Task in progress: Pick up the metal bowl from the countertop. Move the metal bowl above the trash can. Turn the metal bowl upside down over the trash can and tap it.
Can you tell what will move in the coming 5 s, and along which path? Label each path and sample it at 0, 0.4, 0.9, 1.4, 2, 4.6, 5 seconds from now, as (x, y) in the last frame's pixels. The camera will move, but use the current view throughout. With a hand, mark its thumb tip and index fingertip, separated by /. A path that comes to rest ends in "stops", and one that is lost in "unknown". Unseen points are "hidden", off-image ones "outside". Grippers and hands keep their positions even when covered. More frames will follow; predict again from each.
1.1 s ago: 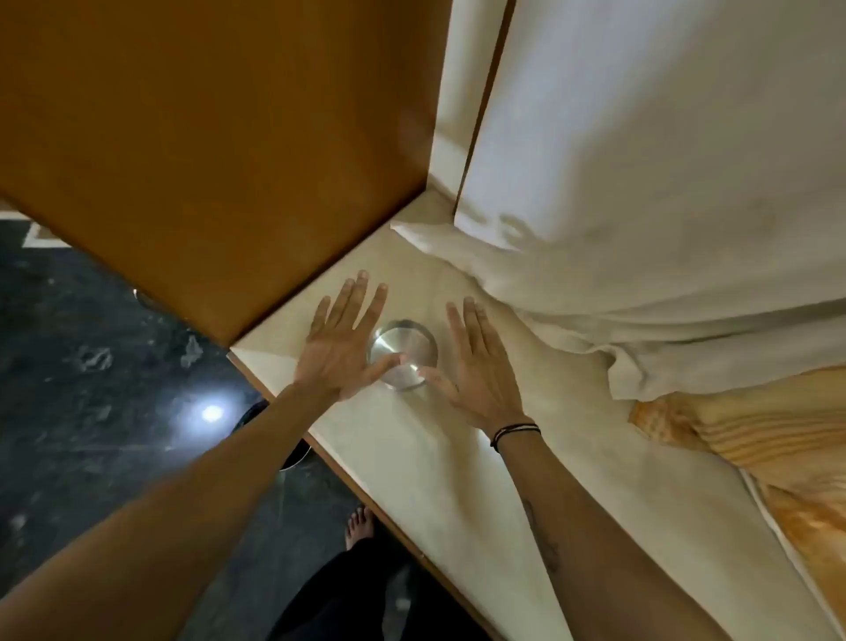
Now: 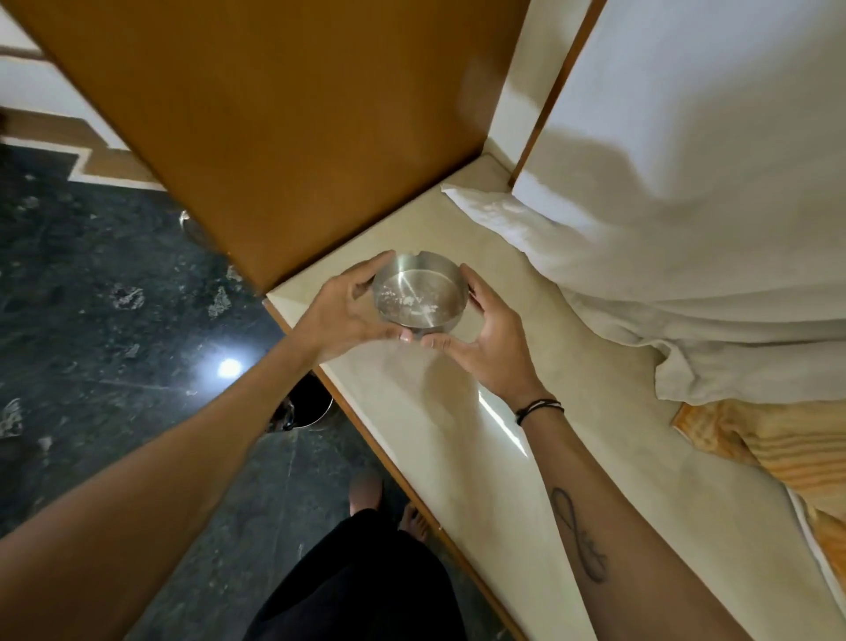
round metal bowl: (419, 293) (314, 336) (215, 411) (258, 414) (267, 389) hidden hidden
left hand: (409, 345)/(394, 260) (308, 397)/(288, 304) (191, 452)/(195, 387) (236, 447)/(239, 401) (257, 402)/(260, 384) unknown
right hand: (418, 339)/(462, 268) (319, 390)/(358, 301) (204, 455)/(249, 389) (251, 439)/(280, 397) (264, 383)/(281, 392) (280, 412)/(268, 376) (276, 414)/(263, 377)

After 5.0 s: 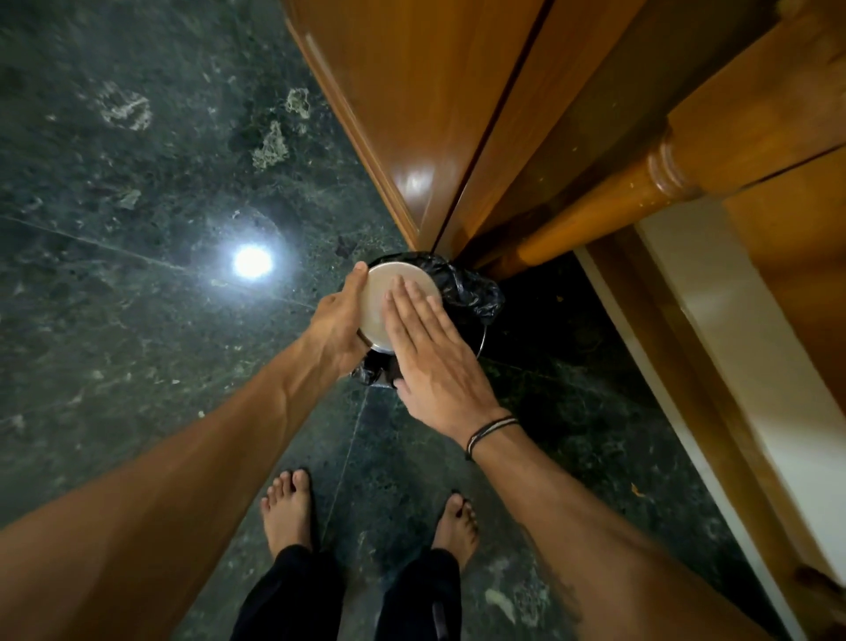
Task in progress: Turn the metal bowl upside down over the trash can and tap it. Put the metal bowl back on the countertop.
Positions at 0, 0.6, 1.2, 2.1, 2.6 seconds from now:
round metal bowl: hidden (400, 322) (417, 322) hidden hidden
right hand: (397, 363)/(390, 285) (441, 306)/(459, 312) (472, 226)/(471, 267) unknown

